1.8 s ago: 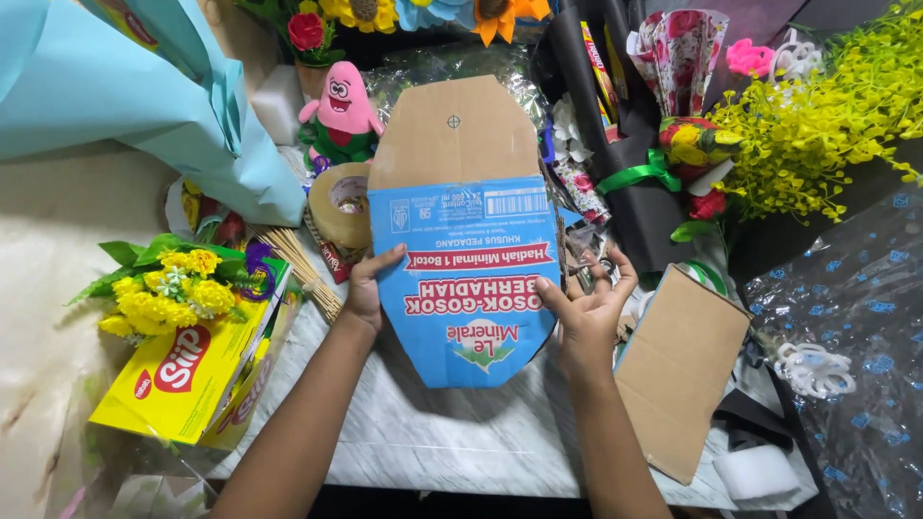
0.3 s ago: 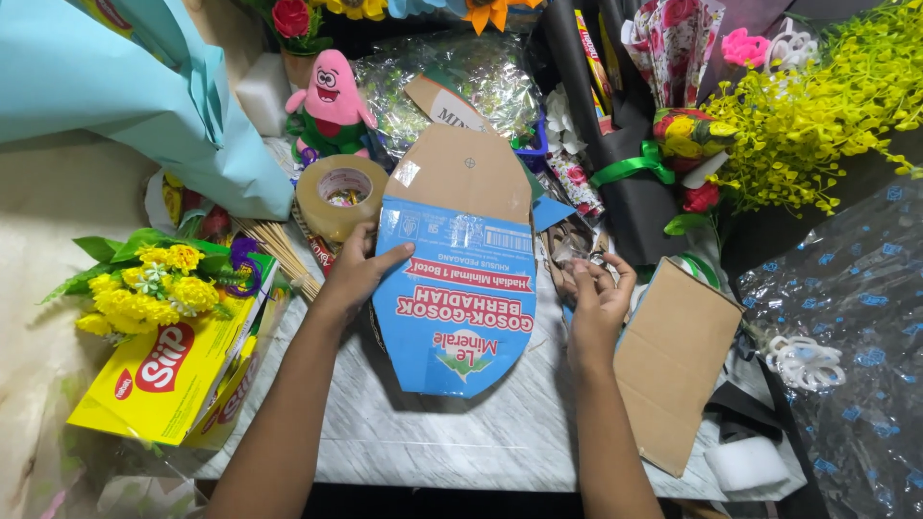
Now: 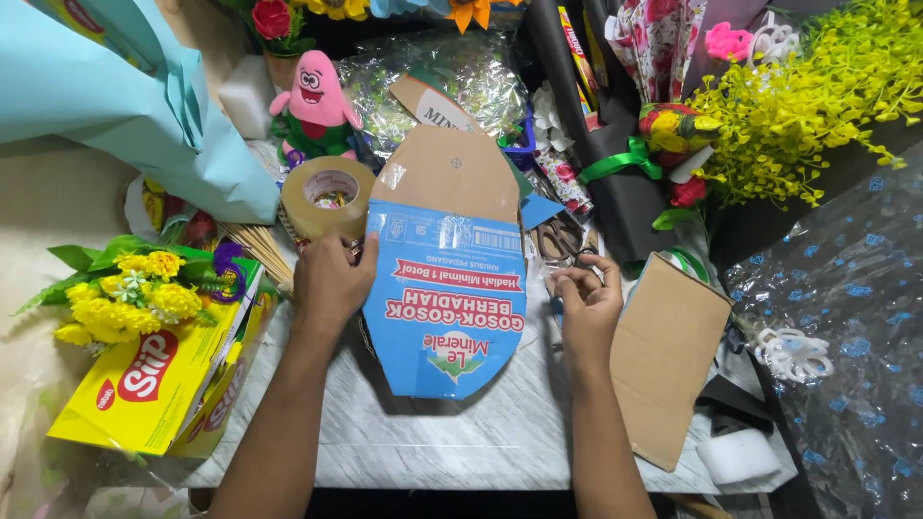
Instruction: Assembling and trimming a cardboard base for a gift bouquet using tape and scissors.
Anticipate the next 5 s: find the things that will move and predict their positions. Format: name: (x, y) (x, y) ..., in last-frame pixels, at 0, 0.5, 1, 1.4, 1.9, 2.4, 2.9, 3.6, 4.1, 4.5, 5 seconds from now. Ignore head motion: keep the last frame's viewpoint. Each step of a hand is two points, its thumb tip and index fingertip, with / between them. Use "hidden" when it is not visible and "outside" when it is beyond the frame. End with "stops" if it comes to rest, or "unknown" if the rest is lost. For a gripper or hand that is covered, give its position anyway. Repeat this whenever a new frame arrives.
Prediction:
strip of clear tape: (552, 272) (534, 271) (536, 268) (547, 271) (537, 276) (532, 282) (534, 280) (534, 282) (529, 284) stops
left hand: (375, 235)/(352, 255) (502, 285)/(521, 256) (520, 290)/(515, 272) (522, 296)/(507, 276) (504, 277)/(511, 264) (501, 279)/(510, 274) (506, 276)/(513, 267) (517, 288)/(523, 257) (518, 290)/(524, 277) (511, 283)/(517, 277) (510, 284)/(514, 281)
right hand: (562, 281)/(581, 259) (535, 275)/(565, 254) (538, 276)/(560, 256) (552, 268)/(571, 252) (538, 275)/(563, 261) (529, 281)/(562, 266) (533, 278)/(565, 266) (532, 280)/(565, 265) (527, 282)/(568, 265) stops

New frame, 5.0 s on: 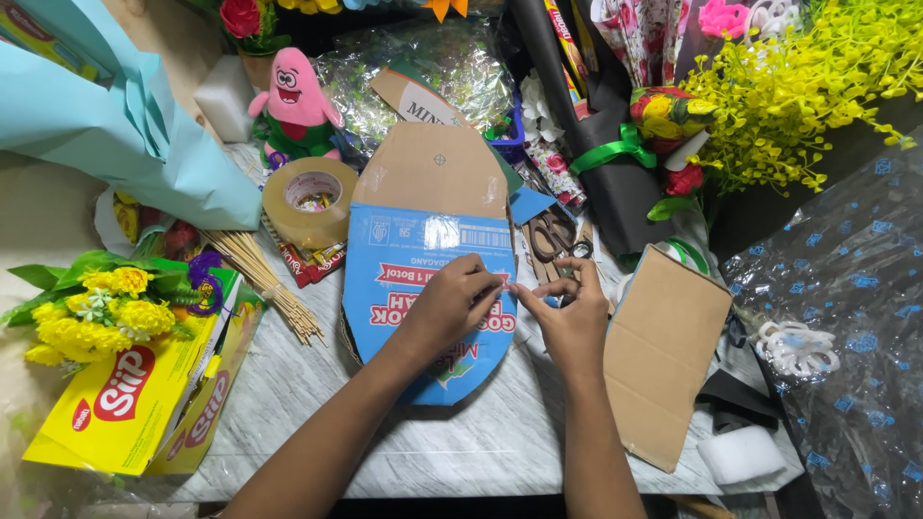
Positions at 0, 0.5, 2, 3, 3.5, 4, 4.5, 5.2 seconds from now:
oval cardboard tray with blue printed base: (431, 262) (431, 262) (431, 262) (437, 266) (438, 265) (436, 257) (423, 229) (422, 217)
strip of clear tape: (516, 288) (517, 292) (517, 294) (522, 293) (528, 296) (530, 294) (537, 285) (552, 303)
left hand: (498, 286)/(502, 283) (499, 288)/(494, 287) (485, 296)/(480, 286) (385, 260)/(350, 247) (407, 259)/(374, 253) (386, 263)/(369, 232) (354, 265)/(341, 222) (421, 261)/(410, 221)
right hand: (513, 287)/(556, 266) (510, 291)/(553, 268) (509, 292)/(551, 271) (516, 294)/(564, 268) (531, 294)/(566, 270) (538, 286)/(571, 263) (544, 288)/(562, 250) (532, 324)/(662, 232)

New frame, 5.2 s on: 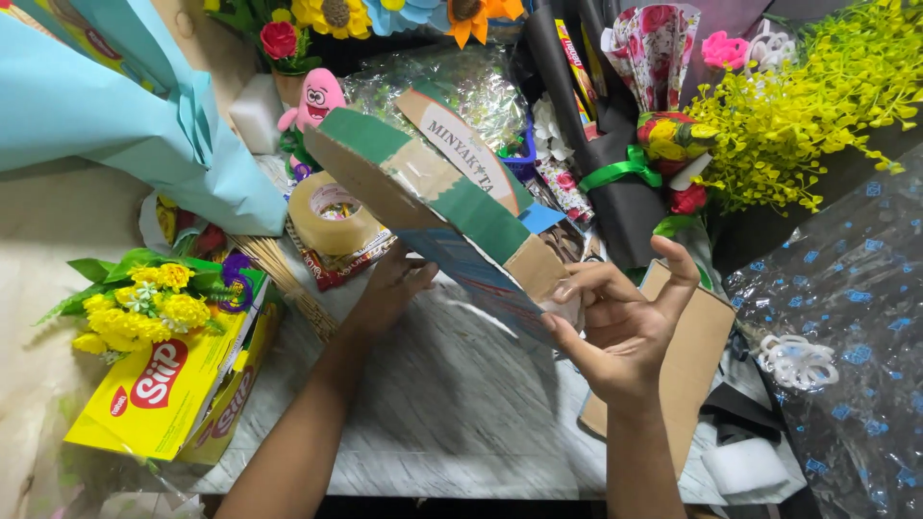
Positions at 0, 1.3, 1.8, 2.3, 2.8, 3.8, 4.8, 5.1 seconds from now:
oval cardboard tray with blue printed base: (440, 223) (459, 233) stops
strip of clear tape: (561, 303) (464, 304) stops
left hand: (436, 266)/(425, 229) (459, 289)/(453, 268) (442, 294)/(434, 271) (442, 305)/(462, 300) (459, 321)/(469, 309) (462, 309)/(459, 312) (450, 321)/(466, 303) (455, 318)/(482, 273)
right hand: (542, 323)/(663, 239) (472, 319)/(484, 275) (474, 327)/(478, 280) (472, 322)/(468, 282) (475, 320)/(466, 287) (469, 318)/(480, 282) (479, 319)/(472, 319) (476, 321)/(471, 320)

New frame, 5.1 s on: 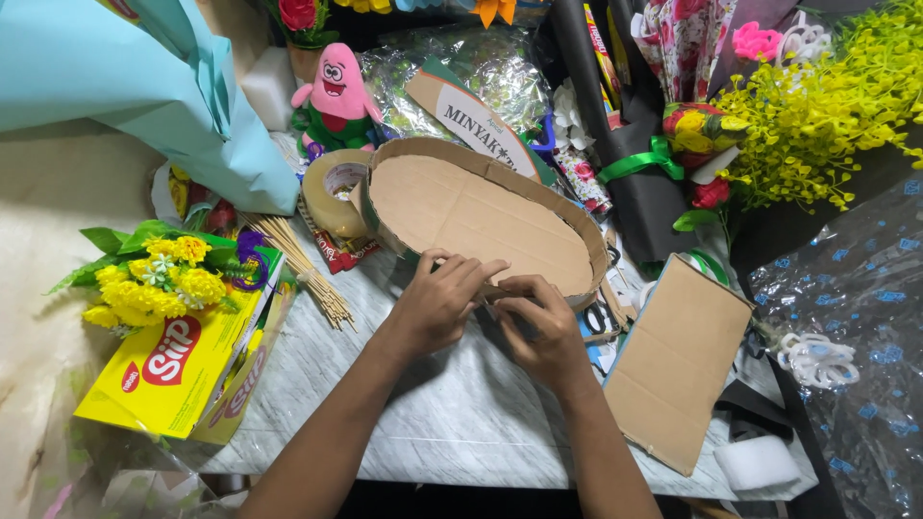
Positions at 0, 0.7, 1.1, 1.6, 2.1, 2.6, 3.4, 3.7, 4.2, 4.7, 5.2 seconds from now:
left hand: (473, 306)/(505, 261) (470, 300)/(500, 281) (485, 310)/(505, 280) (490, 305)/(501, 286) (492, 318)/(503, 285) (484, 306)/(495, 297) (491, 303)/(497, 300) (490, 302)/(494, 303) (478, 296)/(486, 305) (462, 295)/(488, 301) (461, 300)/(483, 302)
right hand: (497, 310)/(493, 308) (497, 309)/(495, 311) (497, 310)/(495, 314) (501, 306)/(498, 310) (503, 305)/(499, 308) (502, 309)/(497, 309) (503, 314)/(511, 295) (496, 317)/(508, 296) (504, 312)/(502, 290) (501, 306)/(497, 297) (496, 306)/(496, 299)

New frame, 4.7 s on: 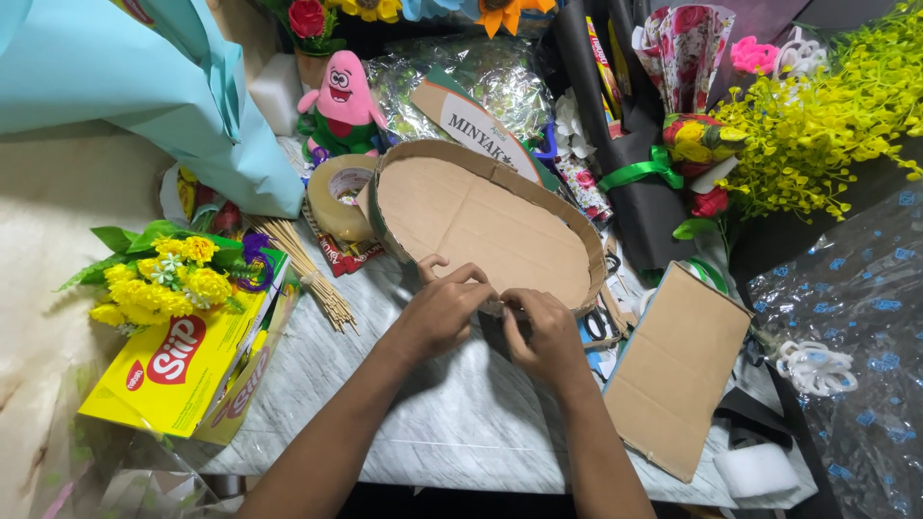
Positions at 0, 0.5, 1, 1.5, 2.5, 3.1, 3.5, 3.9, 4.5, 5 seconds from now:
oval cardboard tray with blue printed base: (486, 228) (485, 228) (484, 226) (485, 227) (483, 228) (483, 223) (483, 221) (469, 211) (482, 224) (493, 224)
left hand: (465, 299)/(491, 305) (464, 304)/(486, 306) (470, 303)/(482, 306) (475, 296)/(487, 299) (452, 293)/(467, 287) (383, 230)/(355, 220) (472, 239)/(411, 249) (453, 246)/(394, 234) (390, 201)/(392, 217) (395, 221)/(412, 202)
right hand: (504, 310)/(500, 301) (499, 310)/(499, 303) (497, 317)/(496, 302) (498, 308)/(498, 304) (495, 314)/(497, 299) (490, 313)/(495, 303) (491, 315)/(495, 301) (536, 294)/(534, 274) (556, 284)/(575, 255) (577, 288)/(574, 259)

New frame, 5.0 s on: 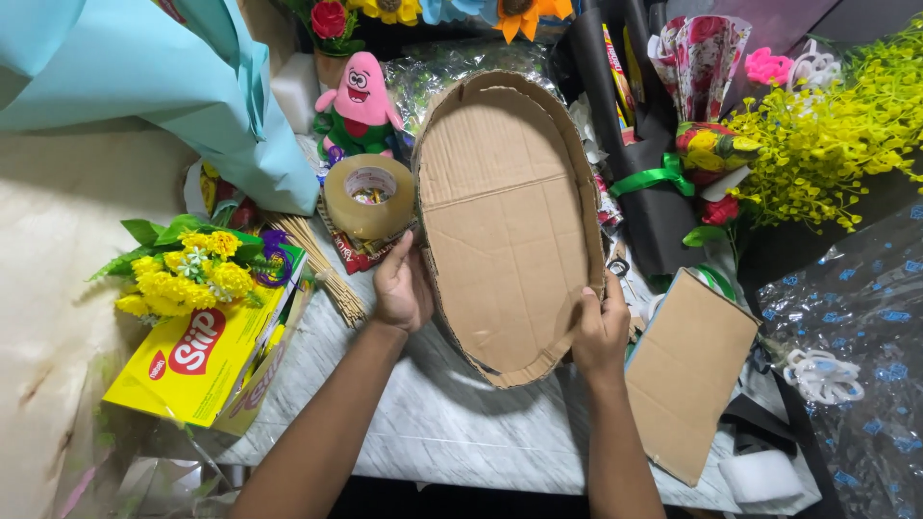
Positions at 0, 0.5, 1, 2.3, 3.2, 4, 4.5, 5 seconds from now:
oval cardboard tray with blue printed base: (508, 228) (503, 237) (516, 235) (507, 210) (511, 232) (538, 218) (549, 214) (528, 220)
left hand: (414, 223)/(428, 204) (434, 224)/(446, 210) (448, 238)/(465, 226) (426, 233)/(436, 216) (444, 258)/(422, 201) (431, 243)/(430, 212) (464, 264)/(468, 251) (436, 254)/(432, 273)
right hand: (588, 293)/(586, 264) (588, 287)/(588, 263) (590, 294)/(580, 276) (591, 307)/(613, 259) (582, 292)/(605, 261) (586, 288)/(593, 264) (572, 293)/(600, 264) (568, 301)/(590, 266)

